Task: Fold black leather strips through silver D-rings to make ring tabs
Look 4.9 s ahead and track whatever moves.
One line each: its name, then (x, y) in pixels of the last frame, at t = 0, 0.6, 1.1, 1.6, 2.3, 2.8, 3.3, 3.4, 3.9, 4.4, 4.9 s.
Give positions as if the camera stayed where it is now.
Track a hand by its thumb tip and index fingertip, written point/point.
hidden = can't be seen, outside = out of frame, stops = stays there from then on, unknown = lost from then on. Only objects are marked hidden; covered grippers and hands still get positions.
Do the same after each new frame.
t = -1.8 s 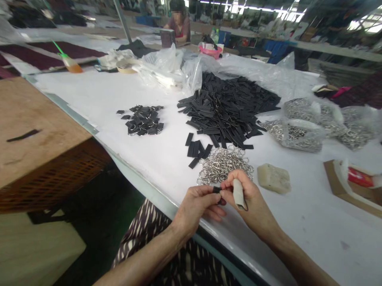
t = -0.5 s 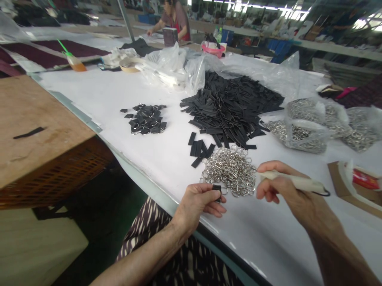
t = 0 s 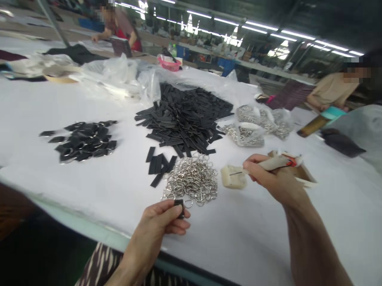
white-handled needle tool: (270, 164) (255, 163) (268, 164) (244, 182) (231, 185) (239, 176) (252, 170) (251, 171) (246, 177) (242, 180) (230, 189)
folded black tab with D-ring: (180, 207) (189, 205) (187, 206) (190, 209) (194, 212) (196, 218) (191, 221) (191, 221) (156, 194) hidden hidden
left hand: (188, 205)/(189, 212) (196, 205)/(196, 212) (194, 206)/(195, 212) (194, 211)/(200, 216) (199, 216)/(204, 221) (200, 221)/(203, 232) (197, 220)/(199, 231) (197, 220)/(198, 232) (160, 194)/(160, 197) (119, 156)/(125, 156) (161, 171)/(164, 172)
right hand: (247, 164)/(252, 175) (244, 166)/(246, 173) (248, 164)/(252, 173) (221, 183)/(223, 193) (212, 190)/(215, 198) (222, 180)/(228, 192) (236, 168)/(240, 180) (234, 169)/(239, 182) (223, 178)/(225, 185) (222, 174)/(221, 172) (213, 183)/(211, 185)

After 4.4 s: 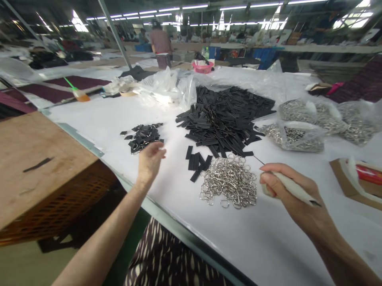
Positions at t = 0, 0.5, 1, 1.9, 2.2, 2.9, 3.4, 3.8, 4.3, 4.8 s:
white-handled needle tool: (291, 187) (274, 193) (248, 208) (228, 212) (253, 197) (251, 201) (232, 220) (235, 228) (242, 211) (241, 211)
black leather strip: hidden hidden hidden (206, 185) (221, 202) (227, 207) (217, 195) (217, 199) (221, 196) (221, 197)
silver D-ring: hidden hidden hidden hidden (230, 193) (229, 202) (217, 193) (218, 198) (226, 197) (227, 197)
left hand: (167, 150)/(170, 151) (197, 166)/(199, 167) (206, 162)/(208, 163) (209, 188)/(213, 188) (223, 202)/(228, 208) (228, 208)/(231, 197) (218, 199)/(215, 190) (218, 195)/(213, 195) (224, 199)/(223, 196) (227, 202)/(228, 204)
right hand: (265, 176)/(262, 174) (254, 184)/(250, 186) (233, 201)/(233, 203) (234, 200)/(224, 202) (237, 190)/(241, 190) (238, 190)/(238, 192) (229, 206)/(221, 215) (228, 210)/(223, 221) (231, 201)/(235, 202) (230, 202)/(235, 202)

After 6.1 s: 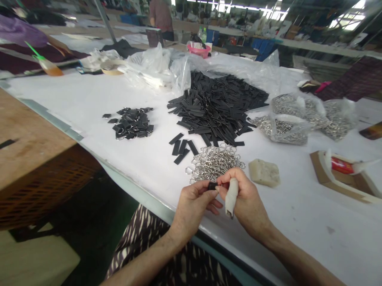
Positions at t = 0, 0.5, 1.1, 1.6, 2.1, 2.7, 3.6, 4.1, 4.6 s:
white-handled needle tool: (232, 196) (230, 196) (229, 196) (228, 196) (287, 169) (296, 158) (322, 163) (283, 175) (270, 176)
black leather strip: (212, 187) (211, 186) (212, 186) (211, 186) (208, 188) (211, 183) (217, 187) (221, 191) (224, 194)
silver D-ring: (217, 187) (216, 187) (216, 186) (216, 187) (213, 190) (216, 184) (222, 188) (227, 192) (228, 195)
left hand: (218, 190)/(221, 190) (217, 190)/(217, 193) (218, 190)/(219, 193) (217, 189)/(216, 194) (214, 187)/(215, 192) (218, 184)/(215, 187) (221, 188)/(222, 194) (225, 195)/(227, 198) (227, 198)/(231, 202)
right hand: (221, 188)/(223, 185) (219, 187)/(221, 185) (219, 187)/(221, 186) (218, 187)/(220, 186) (264, 164)/(257, 167) (276, 161)/(281, 169) (283, 163)/(289, 173) (250, 177)/(256, 185) (243, 182)/(248, 190)

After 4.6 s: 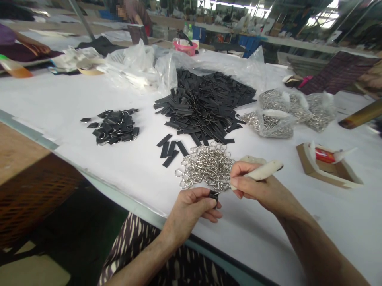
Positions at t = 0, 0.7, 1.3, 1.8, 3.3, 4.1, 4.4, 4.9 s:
white-handled needle tool: (258, 174) (279, 162) (279, 163) (275, 168) (207, 207) (211, 200) (207, 203) (228, 191)
black leather strip: (214, 196) (212, 202) (201, 198) hidden hidden hidden hidden hidden
black leather strip: hidden hidden hidden hidden (175, 158) (182, 179) (185, 181) (194, 188)
left hand: (217, 200)/(222, 204) (216, 204)/(219, 214) (206, 195)/(208, 205) (117, 125)/(111, 124) (177, 160)/(180, 161) (185, 176)/(187, 178) (187, 179)/(189, 181) (198, 190)/(199, 187)
right hand: (232, 182)/(237, 191) (248, 166)/(257, 176) (250, 164)/(256, 174) (247, 159)/(247, 159) (202, 191)/(198, 196) (207, 188)/(205, 190) (205, 187)/(202, 194) (218, 180)/(215, 176)

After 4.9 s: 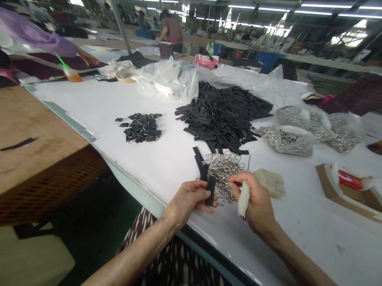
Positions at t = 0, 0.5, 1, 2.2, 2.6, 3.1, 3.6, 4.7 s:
white-handled needle tool: (244, 199) (248, 202) (233, 210) (226, 224) (232, 220) (236, 204) (237, 201) (239, 203)
black leather strip: (210, 191) (219, 198) (216, 197) (210, 195) (212, 194) (215, 190) (215, 191) (216, 193)
silver D-ring: (227, 182) (231, 182) (220, 185) (210, 194) (215, 195) (219, 192) (220, 191) (220, 195)
left hand: (214, 193)/(215, 190) (221, 203)/(226, 200) (218, 197)/(216, 181) (210, 188)/(210, 192) (214, 189)/(209, 193) (220, 197)/(221, 199) (219, 198)/(218, 201) (221, 197)/(222, 201)
right hand: (233, 187)/(231, 183) (238, 187)/(236, 184) (232, 195)/(224, 197) (221, 206)/(215, 213) (221, 201)/(219, 203) (222, 196)/(228, 194) (222, 196)/(227, 190) (224, 197)/(228, 194)

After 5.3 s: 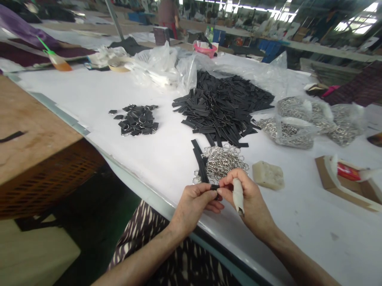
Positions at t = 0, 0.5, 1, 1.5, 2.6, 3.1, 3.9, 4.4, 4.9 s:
white-handled needle tool: (238, 195) (238, 196) (238, 196) (237, 196) (308, 162) (297, 161) (286, 176) (273, 177) (291, 164)
black leather strip: (215, 188) (215, 188) (216, 189) (215, 188) (220, 183) (221, 186) (224, 191) (228, 195) (227, 200)
silver D-ring: (219, 188) (220, 189) (220, 189) (220, 189) (226, 187) (226, 188) (230, 193) (232, 195) hidden
left hand: (221, 192)/(224, 197) (221, 193)/(226, 198) (221, 192)/(226, 197) (219, 192)/(224, 198) (228, 185)/(226, 190) (227, 188)/(228, 193) (228, 194)/(233, 201) (230, 197)/(236, 205) (230, 203)/(233, 215)
right hand: (222, 190)/(226, 186) (222, 190)/(228, 188) (223, 191)/(229, 189) (222, 189)/(227, 188) (288, 163)/(291, 173) (280, 162)/(282, 171) (258, 174)/(261, 187) (250, 176)/(255, 189) (266, 163)/(272, 178)

